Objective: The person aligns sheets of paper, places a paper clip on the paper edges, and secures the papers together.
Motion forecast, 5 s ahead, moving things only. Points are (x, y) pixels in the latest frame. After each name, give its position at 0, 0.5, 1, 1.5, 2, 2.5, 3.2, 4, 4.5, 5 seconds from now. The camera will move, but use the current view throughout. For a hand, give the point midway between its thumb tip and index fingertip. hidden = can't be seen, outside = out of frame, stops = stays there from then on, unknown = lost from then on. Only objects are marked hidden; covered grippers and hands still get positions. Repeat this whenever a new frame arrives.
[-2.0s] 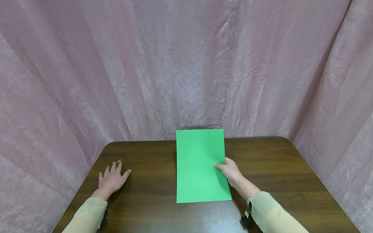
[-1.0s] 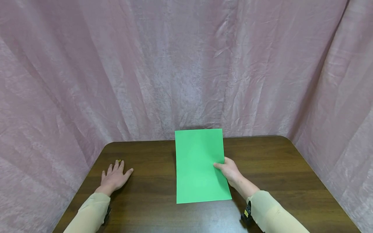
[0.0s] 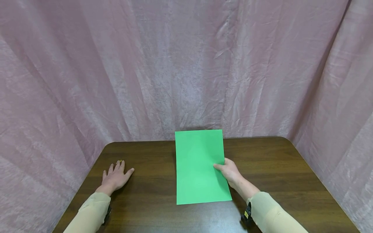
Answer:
yellow paper clip: (124, 161) (127, 161) (134, 160) (139, 160) (147, 161) (153, 161) (160, 164) stops

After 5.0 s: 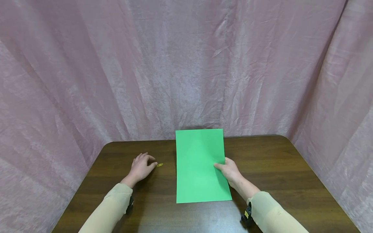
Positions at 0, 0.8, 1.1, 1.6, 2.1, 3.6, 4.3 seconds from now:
yellow paper clip: (160, 165) (160, 164) (160, 165) (160, 165) (160, 165) (158, 162) (158, 154)
left hand: (154, 161) (157, 163) (157, 164) (158, 164) (158, 164) (155, 162) (155, 153)

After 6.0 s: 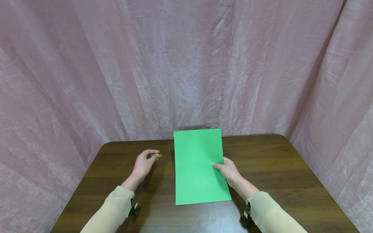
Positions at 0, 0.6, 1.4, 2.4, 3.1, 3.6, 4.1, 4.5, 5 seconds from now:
yellow paper clip: (159, 155) (160, 151) (163, 144) (166, 137) stops
left hand: (157, 153) (157, 148) (160, 140) (161, 135) (162, 132) stops

